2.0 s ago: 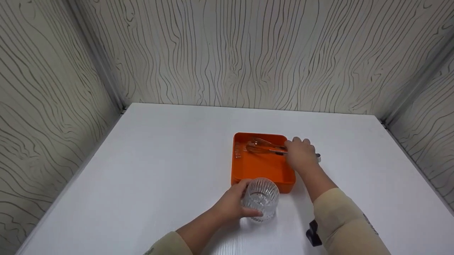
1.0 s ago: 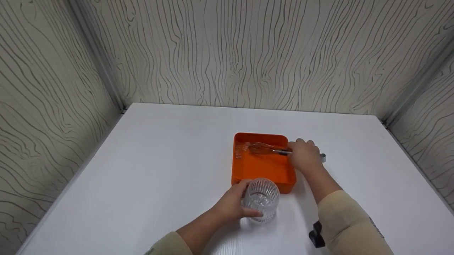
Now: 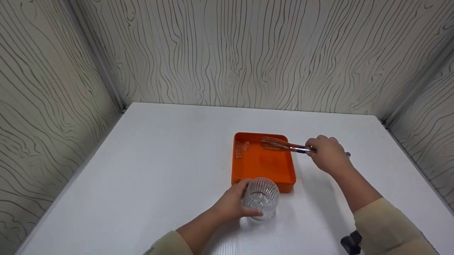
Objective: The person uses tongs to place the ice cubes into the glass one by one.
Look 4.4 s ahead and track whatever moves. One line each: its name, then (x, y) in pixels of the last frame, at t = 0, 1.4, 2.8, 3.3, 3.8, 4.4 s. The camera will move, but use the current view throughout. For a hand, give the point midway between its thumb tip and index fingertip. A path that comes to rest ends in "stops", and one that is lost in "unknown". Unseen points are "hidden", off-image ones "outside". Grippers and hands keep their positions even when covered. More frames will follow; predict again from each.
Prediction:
metal tongs: (302, 149) (312, 176) (310, 180) (306, 174) (292, 160) (281, 152)
clear ice cube: (265, 142) (267, 176) hidden hidden hidden hidden
right hand: (312, 158) (325, 186) (321, 189) (317, 184) (303, 170) (289, 161)

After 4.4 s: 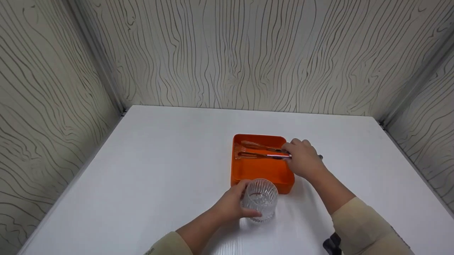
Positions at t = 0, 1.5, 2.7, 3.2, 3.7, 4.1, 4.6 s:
metal tongs: (279, 153) (270, 157) (274, 157) (282, 155) (293, 153) (302, 158) (308, 168)
clear ice cube: (237, 157) (237, 157) (236, 158) (241, 153) (250, 150) (254, 157) (259, 170)
right hand: (288, 162) (275, 163) (283, 164) (291, 163) (304, 162) (312, 168) (320, 178)

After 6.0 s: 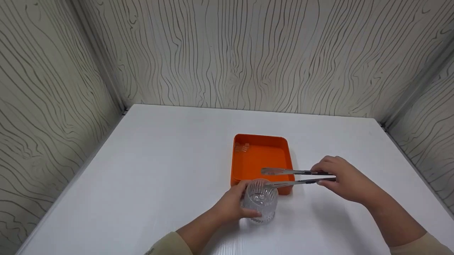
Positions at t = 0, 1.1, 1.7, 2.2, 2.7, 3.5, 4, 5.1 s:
metal tongs: (308, 177) (294, 159) (283, 150) (276, 150) (275, 151) (272, 151) (274, 152) (288, 148)
right hand: (319, 185) (305, 167) (292, 158) (284, 159) (283, 159) (280, 159) (281, 159) (298, 157)

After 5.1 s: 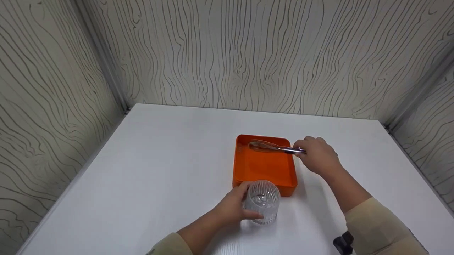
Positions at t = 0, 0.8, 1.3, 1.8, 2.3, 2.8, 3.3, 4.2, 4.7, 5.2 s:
metal tongs: (291, 149) (300, 162) (309, 176) (306, 182) (307, 182) (305, 175) (300, 166) (285, 150) (279, 150) (278, 149)
clear ice cube: (253, 145) (257, 160) (265, 176) (261, 186) hidden hidden hidden hidden hidden hidden
right hand: (300, 159) (313, 172) (322, 185) (319, 190) (318, 191) (318, 185) (313, 174) (294, 159) (288, 158) (286, 156)

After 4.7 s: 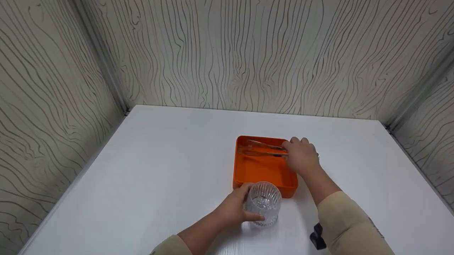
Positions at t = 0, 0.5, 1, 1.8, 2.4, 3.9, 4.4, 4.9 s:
metal tongs: (279, 151) (278, 150) (277, 152) (279, 156) (285, 156) (303, 177) stops
clear ice cube: (250, 147) (250, 147) (248, 149) (247, 153) (248, 154) (260, 182) (259, 189) hidden
right hand: (289, 159) (287, 157) (285, 161) (287, 164) (293, 165) (316, 186) stops

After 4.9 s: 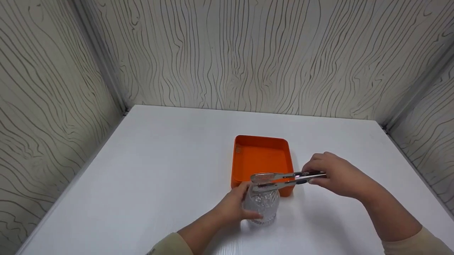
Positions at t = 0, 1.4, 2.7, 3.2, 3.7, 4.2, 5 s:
metal tongs: (299, 178) (287, 156) (272, 151) (271, 151) (270, 152) (270, 153) (277, 151)
right hand: (311, 186) (296, 164) (279, 159) (279, 160) (276, 159) (277, 160) (285, 159)

